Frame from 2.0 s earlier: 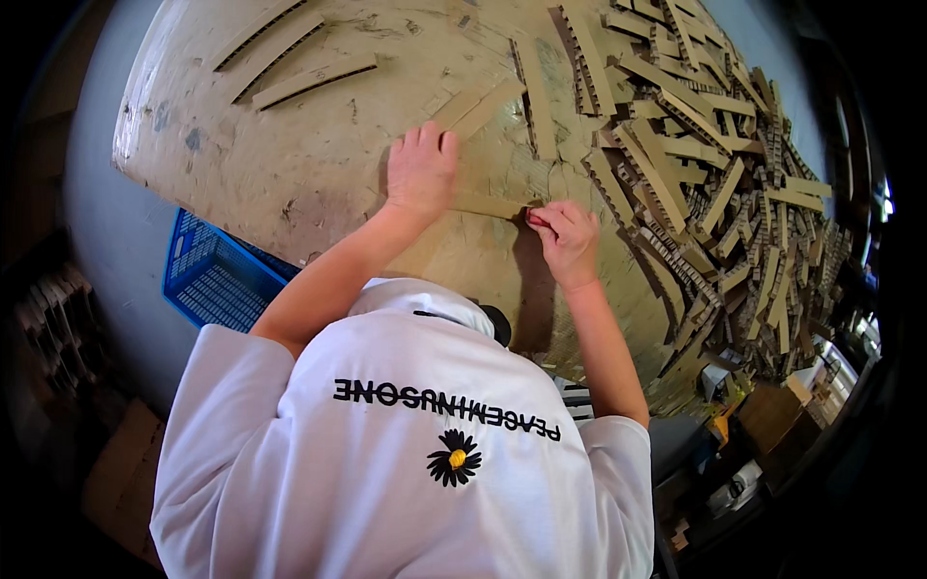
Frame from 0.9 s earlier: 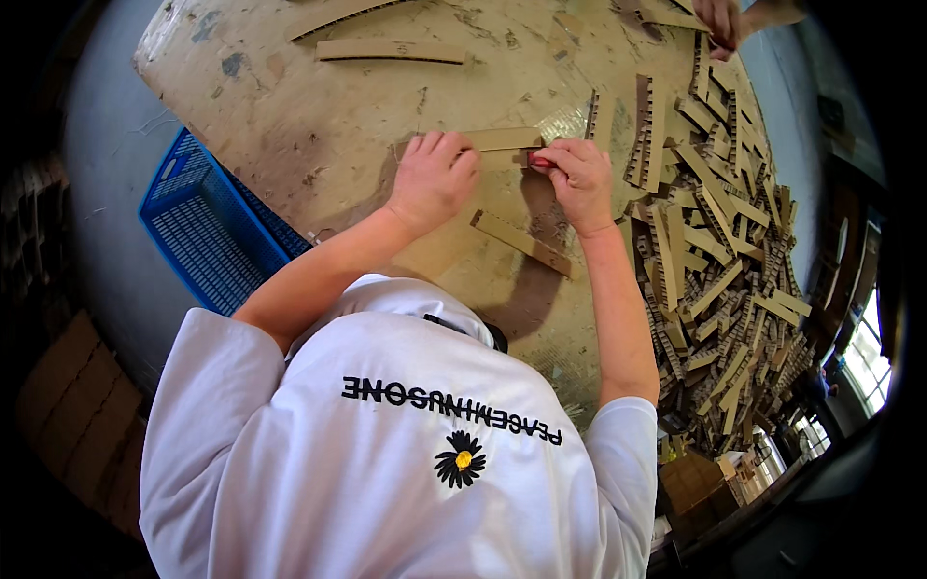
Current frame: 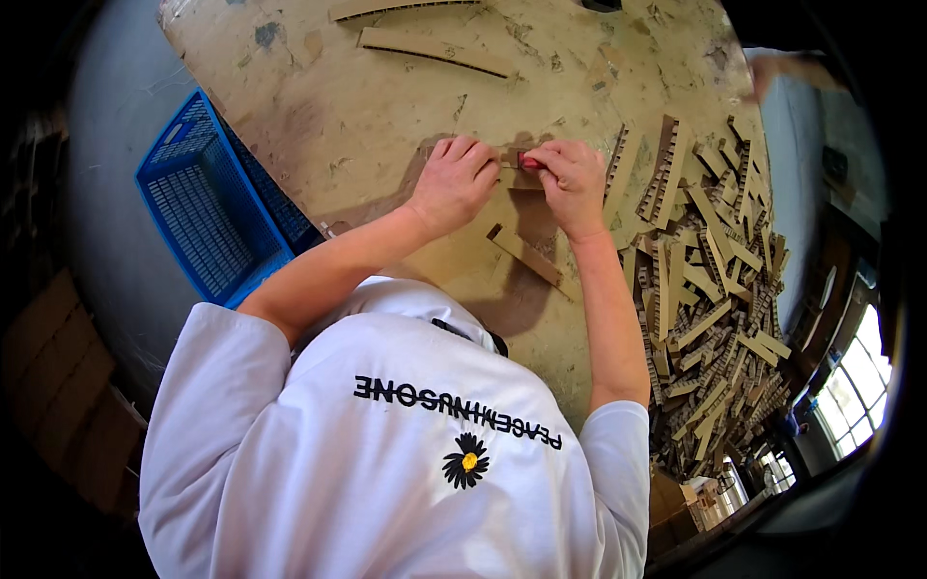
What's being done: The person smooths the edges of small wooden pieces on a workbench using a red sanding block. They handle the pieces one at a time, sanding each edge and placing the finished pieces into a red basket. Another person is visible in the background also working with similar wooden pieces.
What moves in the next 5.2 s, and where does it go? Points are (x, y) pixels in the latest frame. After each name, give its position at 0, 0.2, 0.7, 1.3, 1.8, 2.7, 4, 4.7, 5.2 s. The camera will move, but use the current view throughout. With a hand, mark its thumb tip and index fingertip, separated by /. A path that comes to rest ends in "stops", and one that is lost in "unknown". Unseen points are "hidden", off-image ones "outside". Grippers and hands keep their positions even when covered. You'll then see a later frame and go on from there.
red sanding block: (529, 161) (528, 160) (525, 160) (546, 180) (611, 217) (601, 215) (562, 362) (531, 393) (574, 318)
short tan strip: (532, 261) (532, 261) (532, 261) (532, 261) (532, 261) (532, 261) (553, 271) hidden hidden
tan honeycomb strip: (501, 155) (503, 155) (503, 155) (418, 23) stops
tan honeycomb strip: (510, 178) (510, 178) (510, 177) (498, 90) stops
tan honeycomb strip: hidden hidden hidden hidden hidden hidden (661, 280) (664, 278) (537, 251)
tan honeycomb strip: hidden hidden hidden hidden hidden hidden (626, 276) (649, 276) (511, 262)
left hand: (490, 185)/(495, 171) (489, 186)/(494, 171) (490, 188)/(496, 169) (601, 133)/(630, 146) (593, 142)/(617, 158) (601, 152)/(613, 162) (496, 236)/(526, 227) (649, 248)/(678, 260) (496, 270)/(540, 218)
right hand: (539, 168)/(531, 159) (538, 167)/(530, 158) (539, 169)/(530, 160) (550, 185)/(555, 179) (606, 213)/(615, 214) (597, 209)/(607, 209) (564, 359)/(564, 358) (537, 388)/(537, 388) (570, 317)/(578, 315)

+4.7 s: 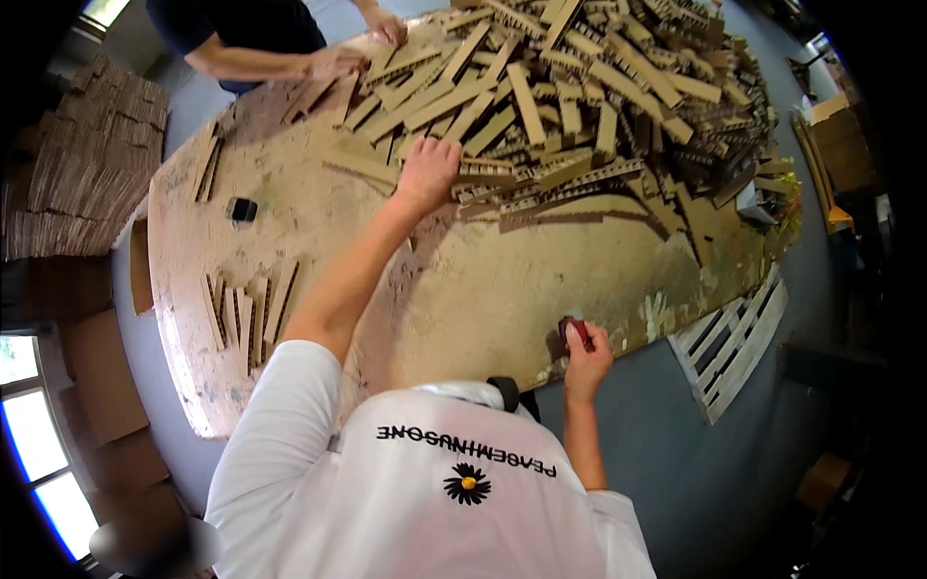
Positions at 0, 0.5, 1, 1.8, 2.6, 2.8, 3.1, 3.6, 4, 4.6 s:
red sanding block: (575, 333) (469, 278) (426, 289) (422, 297) (417, 321) (412, 326) (411, 326) (412, 327) (401, 303) (457, 205)
tan honeycomb strip: (466, 164) (413, 294) (400, 305) (369, 315) (363, 318) (359, 320) (350, 323) (363, 318) (361, 321) (241, 318)
tan honeycomb strip: (466, 179) (428, 314) (425, 318) (399, 330) (390, 333) (386, 334) (383, 335) (391, 331) (396, 328) (277, 342)
left hand: (441, 177)/(453, 145) (431, 329)/(395, 282) (430, 323)/(393, 279) (386, 317)/(379, 300) (386, 322)/(380, 303) (385, 325)/(377, 302) (393, 346)/(372, 310) (398, 343)/(382, 303) (380, 346)/(371, 313) (379, 269)/(365, 242)
right hand: (569, 326)/(574, 324) (466, 282)/(467, 274) (423, 292)/(423, 286) (424, 299)/(421, 296) (418, 325)/(415, 319) (413, 327)/(410, 324) (413, 328)/(410, 324) (415, 330)/(410, 327) (406, 295)/(406, 287) (460, 209)/(459, 202)

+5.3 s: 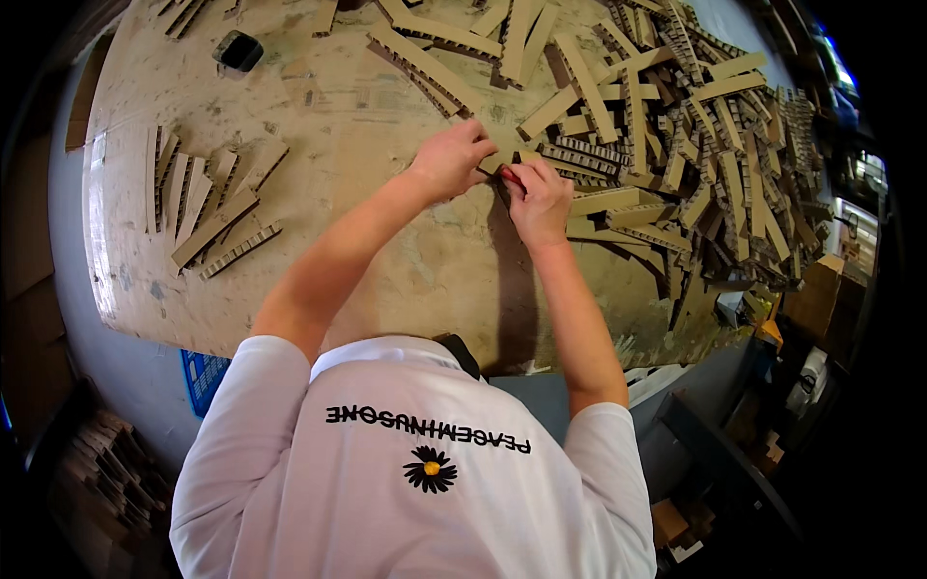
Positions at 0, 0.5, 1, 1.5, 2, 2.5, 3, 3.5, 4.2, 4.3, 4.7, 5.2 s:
red sanding block: (507, 172) (507, 172) (463, 135) (451, 134) (452, 133) (445, 150) (429, 176) (451, 197) (485, 230) (519, 258) (573, 266) (475, 222)
tan honeycomb strip: (413, 77) (423, 84) (414, 128) (392, 118) (392, 118) (423, 160) (358, 150) (358, 150) (392, 150) (314, 150) (258, 176) (258, 176)
tan honeycomb strip: (430, 68) (430, 68) (430, 68) (437, 80) (383, 83) (388, 114) (388, 114) (388, 114) (398, 130) (317, 131) (244, 152) (244, 152)
tan honeycomb strip: (495, 165) (494, 157) (494, 157) (494, 157) (494, 157) (494, 157) (494, 157) (552, 189) (394, 139) (310, 141) (215, 174) (215, 174)
tan honeycomb strip: hidden hidden hidden hidden hidden hidden hidden hidden (584, 190) (584, 190) (606, 187) (436, 175)
tan honeycomb strip: hidden hidden hidden hidden hidden hidden hidden hidden hidden hidden (608, 237) (508, 209)
left hand: (478, 171)/(490, 150) (412, 76)/(431, 71) (406, 136)/(417, 110) (428, 70)/(434, 60) (350, 94)/(367, 77) (401, 165)/(410, 148) (485, 144)/(489, 131) (499, 168)/(502, 167) (345, 159)/(369, 115) (279, 170)/(292, 123) (568, 213)/(592, 160) (407, 181)/(428, 160)
right hand: (511, 181)/(511, 172) (510, 179)/(514, 174) (462, 141)/(468, 133) (454, 141)/(456, 137) (453, 139)/(454, 132) (442, 155)/(445, 148) (428, 173)/(434, 168) (409, 158)/(426, 156) (486, 235)/(491, 227) (516, 260)/(522, 252) (581, 266)/(584, 259) (495, 226)/(491, 212)

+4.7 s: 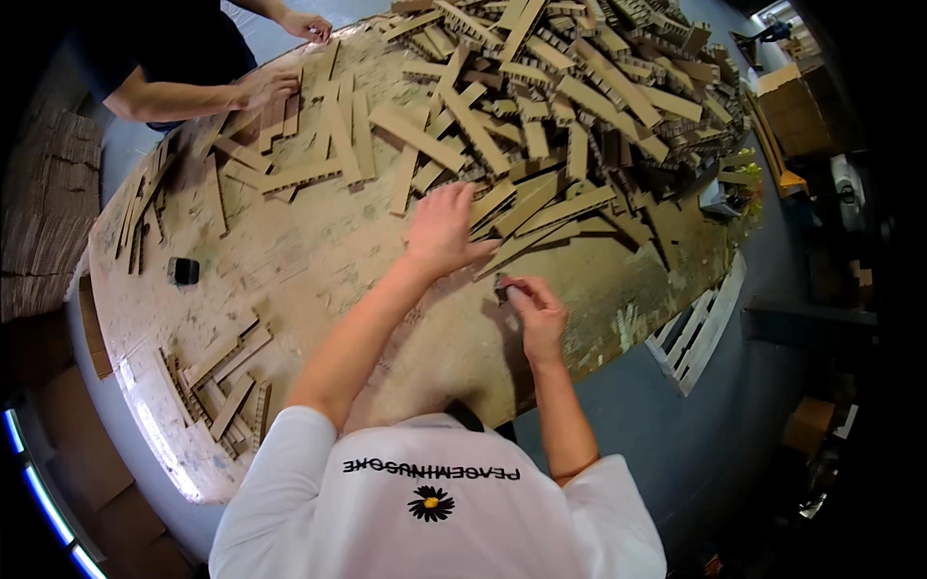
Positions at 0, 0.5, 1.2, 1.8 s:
red sanding block: (507, 289) (400, 308) (358, 291) (361, 288)
tan honeycomb strip: (481, 207) (355, 288) (332, 341) (316, 354)
tan honeycomb strip: (521, 243) (423, 280) (384, 338) (384, 338)
left hand: (479, 247)/(465, 190) (347, 303)/(352, 278) (345, 352)/(339, 331) (324, 371)/(305, 353)
right hand: (513, 285)/(514, 276) (416, 301)/(409, 291) (360, 293)/(357, 286) (362, 290)/(359, 285)

